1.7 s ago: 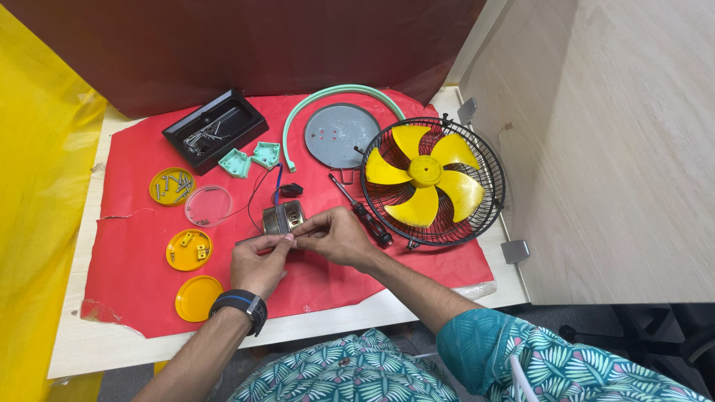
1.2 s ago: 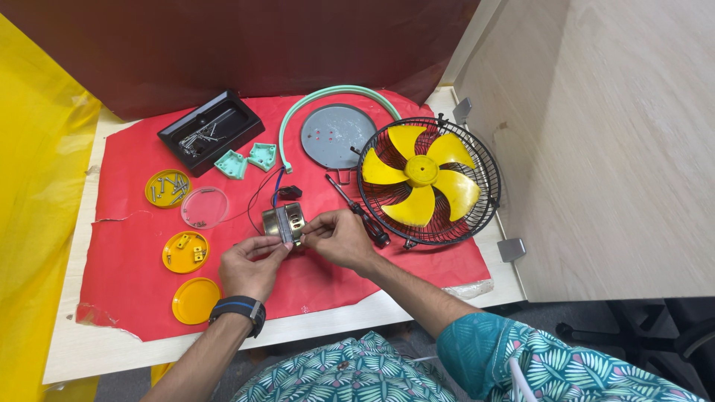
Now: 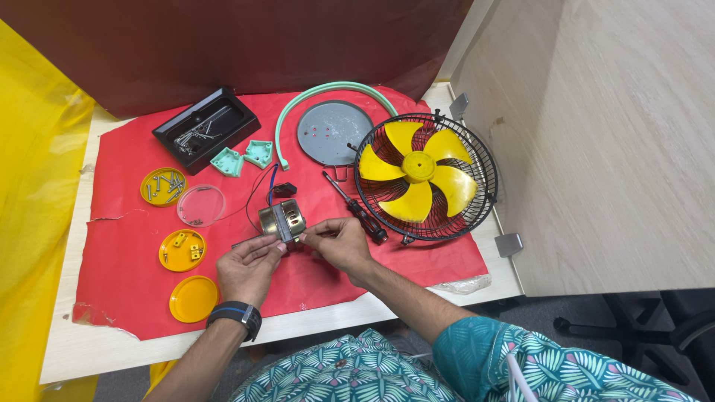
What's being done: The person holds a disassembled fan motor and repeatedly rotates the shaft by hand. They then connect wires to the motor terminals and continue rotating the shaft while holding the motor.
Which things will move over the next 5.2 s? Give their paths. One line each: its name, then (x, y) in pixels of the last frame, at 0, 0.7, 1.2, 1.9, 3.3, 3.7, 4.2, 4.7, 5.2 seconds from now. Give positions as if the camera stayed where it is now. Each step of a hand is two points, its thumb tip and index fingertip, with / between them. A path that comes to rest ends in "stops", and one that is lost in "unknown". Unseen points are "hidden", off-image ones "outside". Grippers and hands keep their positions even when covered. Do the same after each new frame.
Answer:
right hand: (303, 236)/(305, 236) (307, 235)/(304, 236) (305, 235)/(306, 240) (302, 235)/(305, 230) (292, 232)/(287, 206) (292, 230)/(288, 211) (304, 237)/(298, 231) (300, 239)/(299, 232) (300, 239)/(288, 213)

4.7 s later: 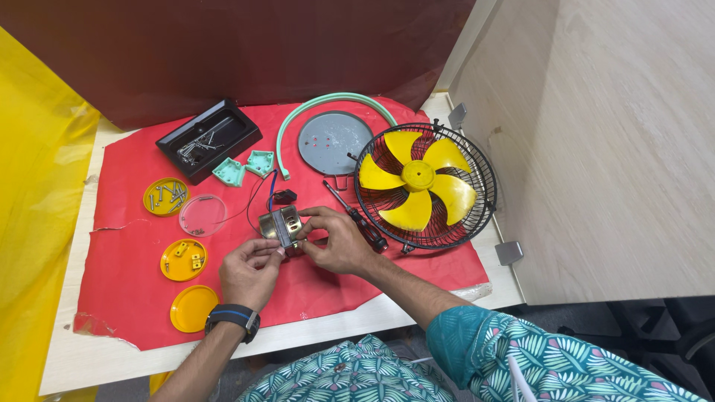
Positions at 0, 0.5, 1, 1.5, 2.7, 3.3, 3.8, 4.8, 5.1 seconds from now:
right hand: (304, 246)/(303, 239) (304, 246)/(291, 221) (303, 247)/(302, 237) (301, 247)/(302, 236) (296, 245)/(301, 228) (294, 241)/(301, 223) (293, 225)/(302, 215) (294, 238)/(294, 217) (296, 251)/(296, 217)

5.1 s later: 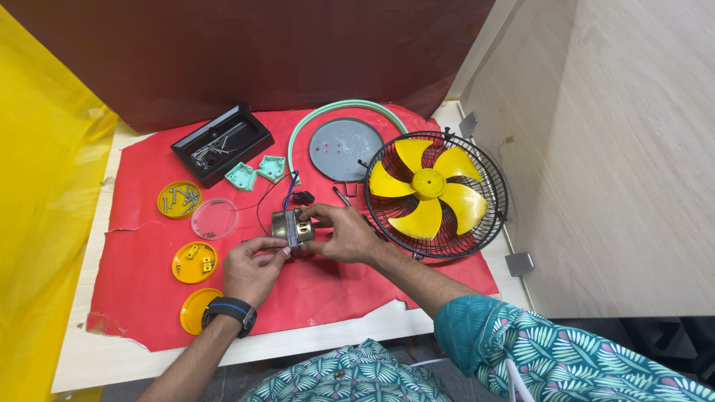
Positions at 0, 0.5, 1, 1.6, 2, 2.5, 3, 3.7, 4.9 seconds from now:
left hand: (285, 251)/(285, 244) (287, 250)/(283, 239) (288, 251)/(284, 236) (288, 252)/(285, 236) (287, 251)/(284, 236) (289, 252)/(286, 240) (290, 252)/(287, 236) (291, 245)/(285, 225) (288, 245)/(279, 217)
right hand: (305, 252)/(305, 219) (305, 239)/(301, 220) (306, 250)/(305, 232) (310, 250)/(313, 237) (303, 233)/(303, 217) (312, 248)/(307, 212) (319, 251)/(319, 241) (312, 236)/(311, 226) (313, 256)/(318, 250)

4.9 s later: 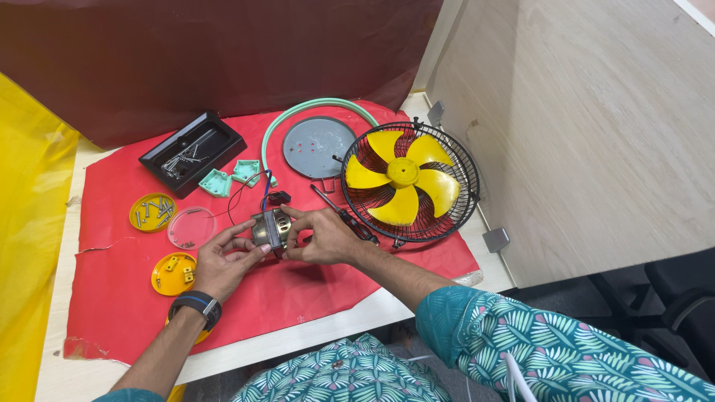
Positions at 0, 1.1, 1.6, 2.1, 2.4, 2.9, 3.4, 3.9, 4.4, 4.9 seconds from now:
right hand: (290, 258)/(294, 251) (287, 255)/(295, 250) (288, 250)/(290, 222) (280, 235)/(282, 215) (285, 250)/(284, 232) (285, 244)/(286, 229) (285, 243)/(289, 235) (288, 254)/(289, 245) stops

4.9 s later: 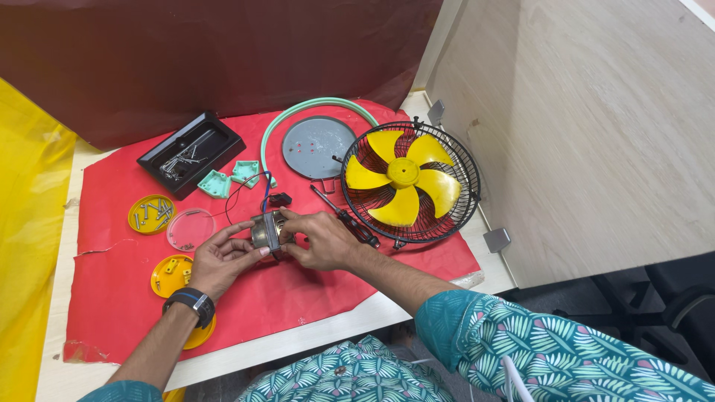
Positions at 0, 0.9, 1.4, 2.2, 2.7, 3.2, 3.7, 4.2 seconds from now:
left hand: (262, 253)/(252, 224) (262, 253)/(252, 223) (262, 253)/(261, 245) stops

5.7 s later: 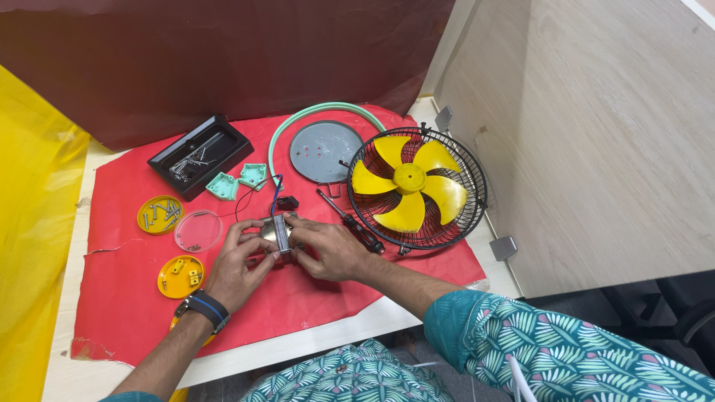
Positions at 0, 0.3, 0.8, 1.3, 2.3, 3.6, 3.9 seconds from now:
metal fan motor with wires: (280, 234) (281, 233) (282, 233) (280, 236) (276, 236) (270, 232) (269, 243)
left hand: (273, 257)/(273, 251) (275, 256)/(274, 249) (275, 256)/(276, 247) (277, 256)/(275, 251) (269, 260)/(270, 247) (294, 240)/(252, 234) (287, 257)/(252, 233)
right hand: (298, 255)/(293, 244) (296, 251)/(293, 240) (301, 249)/(288, 217) (297, 250)/(294, 241) (293, 255)/(288, 246) (281, 270)/(285, 220) (299, 232)/(300, 219)

